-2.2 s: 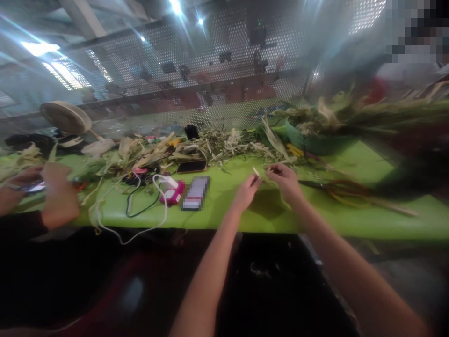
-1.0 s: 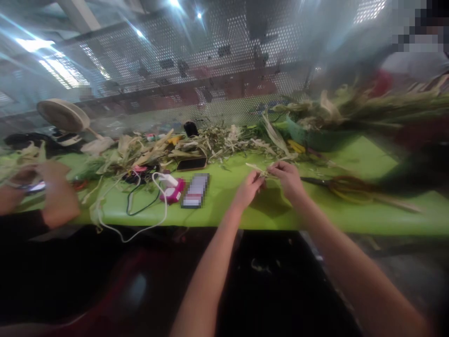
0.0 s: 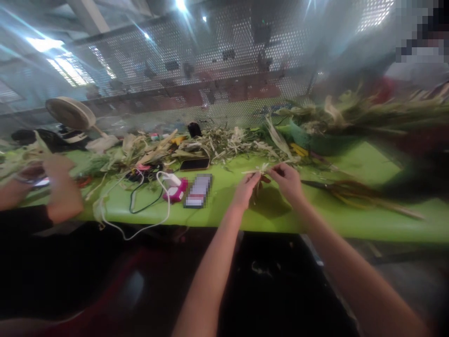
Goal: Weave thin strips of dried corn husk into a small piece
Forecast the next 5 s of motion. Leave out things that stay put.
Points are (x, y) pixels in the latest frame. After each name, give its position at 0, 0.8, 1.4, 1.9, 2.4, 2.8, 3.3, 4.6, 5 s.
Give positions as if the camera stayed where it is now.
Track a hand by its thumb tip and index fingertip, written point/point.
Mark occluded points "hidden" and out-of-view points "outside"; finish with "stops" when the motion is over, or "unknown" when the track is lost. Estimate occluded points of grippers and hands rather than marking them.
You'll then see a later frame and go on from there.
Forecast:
small woven corn husk piece: (261, 173) (256, 175) (256, 174) (256, 176) (253, 177) (261, 173) (269, 179) (261, 175) (260, 172)
left hand: (260, 173)/(264, 177) (257, 172)/(257, 173) (254, 171)/(256, 174) (254, 172)/(254, 176) (252, 171)/(252, 177) (259, 174)/(259, 174) unknown
right hand: (268, 170)/(270, 173) (262, 180)/(262, 182) (264, 176)/(263, 172) (263, 176)/(265, 179) (264, 175)/(265, 178) (267, 173)/(266, 174) (270, 171)/(273, 174) (262, 176)/(263, 176) (263, 178)/(260, 173)

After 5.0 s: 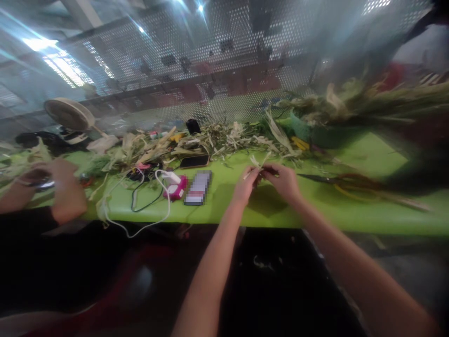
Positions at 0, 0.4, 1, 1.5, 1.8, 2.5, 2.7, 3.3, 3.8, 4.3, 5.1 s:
small woven corn husk piece: (259, 168) (259, 169) (262, 170) (265, 173) (265, 176) (265, 170) (266, 170) (260, 169) (257, 169) (262, 171) (262, 170)
left hand: (260, 168)/(259, 175) (259, 169)/(258, 171) (263, 172)/(263, 174) (266, 174)/(267, 174) (268, 178)/(270, 179) (261, 171)/(262, 174) (265, 174)/(266, 173) (261, 171)/(263, 169) (257, 169)/(256, 174) unknown
right hand: (262, 173)/(259, 168) (263, 172)/(260, 169) (264, 170)/(265, 170) (264, 169)/(268, 170) (262, 172)/(265, 173) (263, 168)/(268, 173) (266, 167)/(270, 174) (260, 175)/(261, 173) (263, 175)/(264, 176) (265, 169)/(269, 172) (267, 167)/(269, 159)

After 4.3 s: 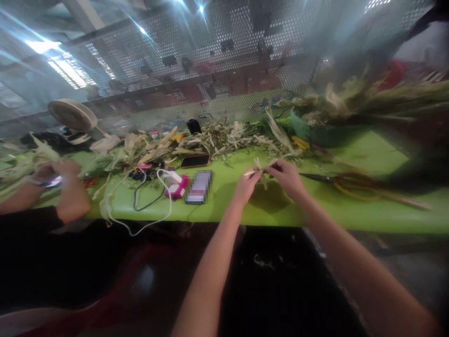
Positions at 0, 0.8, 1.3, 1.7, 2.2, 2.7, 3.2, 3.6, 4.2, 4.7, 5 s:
right hand: (265, 168)/(269, 171) (267, 166)/(269, 158) (255, 179)/(254, 175) (264, 172)/(261, 169) (268, 172)/(262, 173) (262, 172)/(264, 174) (265, 168)/(270, 172) (265, 167)/(265, 166) (262, 170)/(268, 169) (263, 172)/(265, 168) (264, 171)/(262, 169)

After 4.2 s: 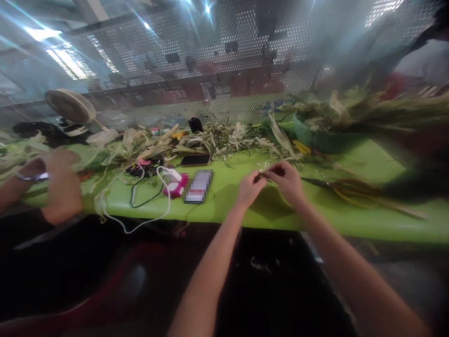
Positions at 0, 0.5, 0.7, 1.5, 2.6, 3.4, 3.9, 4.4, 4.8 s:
small woven corn husk piece: (262, 173) (263, 173) (263, 174) (261, 178) (264, 169) (263, 160) stops
left hand: (266, 177)/(268, 179) (264, 173)/(270, 175) (262, 173)/(266, 174) (259, 172)/(261, 180) (264, 168)/(266, 176) (264, 159)/(263, 168) (263, 160)/(265, 167) (262, 159)/(264, 167) (263, 163)/(265, 168)
right hand: (264, 172)/(270, 172) (265, 175)/(267, 171) (266, 174)/(264, 171) (263, 178)/(262, 177) (267, 169)/(267, 168) (267, 159)/(264, 161) stops

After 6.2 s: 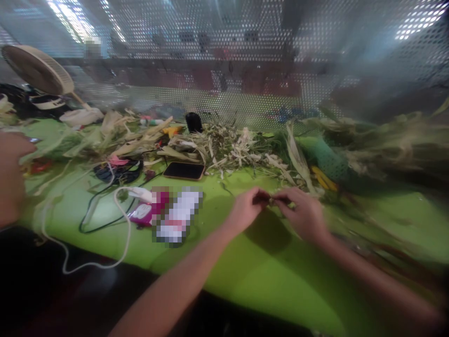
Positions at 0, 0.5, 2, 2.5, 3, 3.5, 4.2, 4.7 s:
left hand: (268, 204)/(269, 199) (269, 202)/(269, 200) (268, 201)/(267, 202) (273, 210)/(272, 211) (272, 205)/(271, 205) (272, 208)/(271, 210) (267, 197)/(268, 197) (265, 197)/(266, 196)
right hand: (279, 199)/(273, 199) (277, 199)/(272, 197) (272, 202)/(271, 195) (279, 193)/(281, 196) (284, 189)/(286, 195) (275, 199)/(278, 202) (274, 200)/(278, 206) (277, 199)/(279, 205)

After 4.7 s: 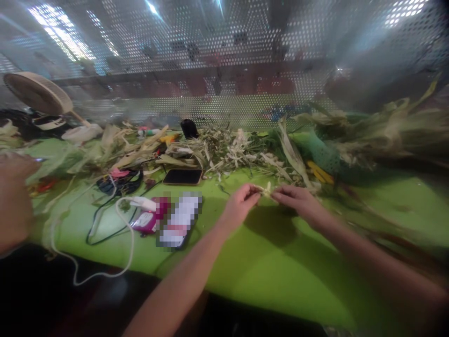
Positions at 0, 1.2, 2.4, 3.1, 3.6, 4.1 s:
small woven corn husk piece: (267, 192) (268, 197) (276, 200) (268, 193) (266, 194) (269, 191)
left hand: (261, 196)/(263, 195) (270, 207)/(274, 209) (271, 206)/(272, 210) (265, 197)/(267, 200) (265, 190)/(266, 200) (269, 193)/(273, 199)
right hand: (272, 196)/(276, 202) (272, 197)/(274, 199) (280, 187)/(287, 188) (278, 195)/(281, 202) (276, 197)/(273, 194) (274, 195)/(275, 197)

